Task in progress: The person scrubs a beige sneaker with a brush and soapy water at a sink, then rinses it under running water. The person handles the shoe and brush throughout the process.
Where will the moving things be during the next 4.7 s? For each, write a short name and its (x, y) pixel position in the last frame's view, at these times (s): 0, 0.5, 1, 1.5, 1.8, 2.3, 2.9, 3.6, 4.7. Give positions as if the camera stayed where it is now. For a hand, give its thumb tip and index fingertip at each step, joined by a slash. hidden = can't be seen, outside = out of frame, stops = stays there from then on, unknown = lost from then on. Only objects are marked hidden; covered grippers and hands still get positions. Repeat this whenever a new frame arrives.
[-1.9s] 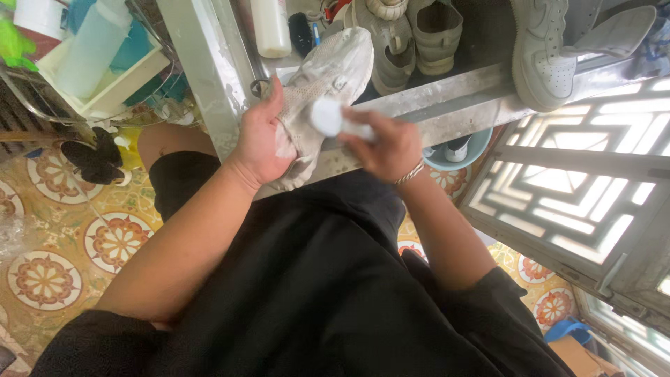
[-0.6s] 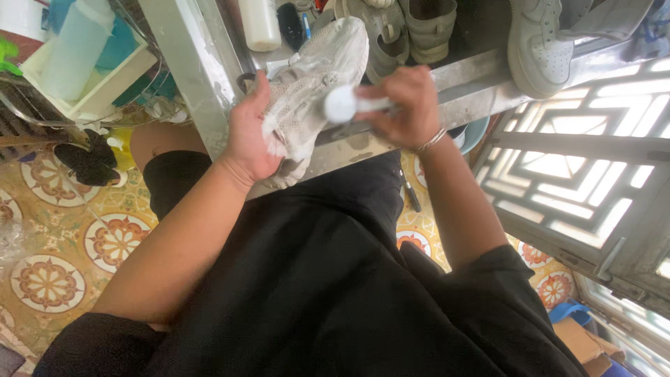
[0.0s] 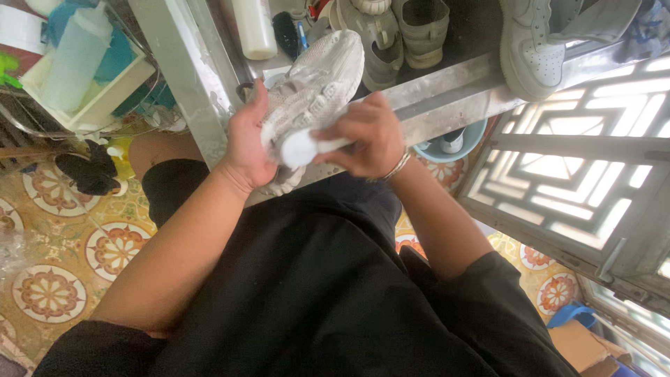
beige sneaker: (312, 101) (274, 87) (207, 36) (204, 36) (212, 23) (208, 37) (262, 38) (298, 18) (319, 46)
white scrub brush: (320, 147) (377, 12) outside outside outside hidden hidden hidden hidden
left hand: (257, 78)/(307, 80) (222, 67)/(277, 64) (196, 57)/(218, 45) (198, 58)/(221, 46) (197, 48)/(213, 35) (192, 46)/(213, 27) (250, 36)/(274, 34) (327, 36)/(324, 33) outside
right hand: (325, 151)/(331, 125) (367, 60)/(378, 35) outside outside outside (301, 96)/(316, 88) (315, 58)/(338, 51) outside outside

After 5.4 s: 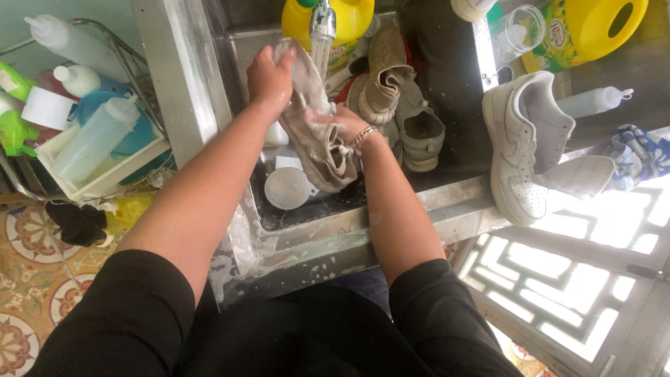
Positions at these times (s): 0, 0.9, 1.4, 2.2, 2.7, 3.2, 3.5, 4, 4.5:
beige sneaker: (313, 117) (333, 123) (327, 106) (325, 98) (356, 74) (379, 75) (360, 86) (331, 89) (311, 113)
left hand: (293, 51)/(279, 48) (314, 69)/(303, 71) (325, 98)/(317, 72) (320, 81)/(308, 64) (309, 62)/(300, 78) (324, 89)/(316, 66) (327, 113)/(309, 77) (328, 114)/(327, 104) (319, 134)/(319, 130)
right hand: (311, 111)/(308, 116) (331, 109)/(334, 111) (337, 95)/(336, 88) (313, 101)/(312, 109) (345, 77)/(351, 79) (381, 69)/(384, 65) (378, 66)/(365, 72) (340, 75)/(330, 74) (331, 79)/(319, 91)

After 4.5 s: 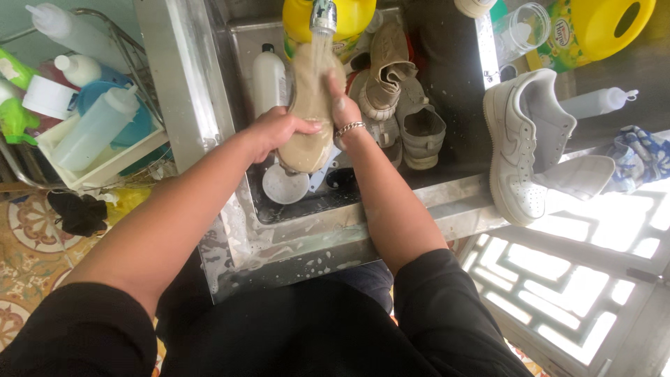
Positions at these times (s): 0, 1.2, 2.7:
beige sneaker: (311, 108) (240, 116) (245, 116)
left hand: (318, 128)/(318, 125) (231, 173)/(222, 129) (235, 164)/(215, 117)
right hand: (332, 74)/(320, 86) (342, 71)/(346, 55) outside

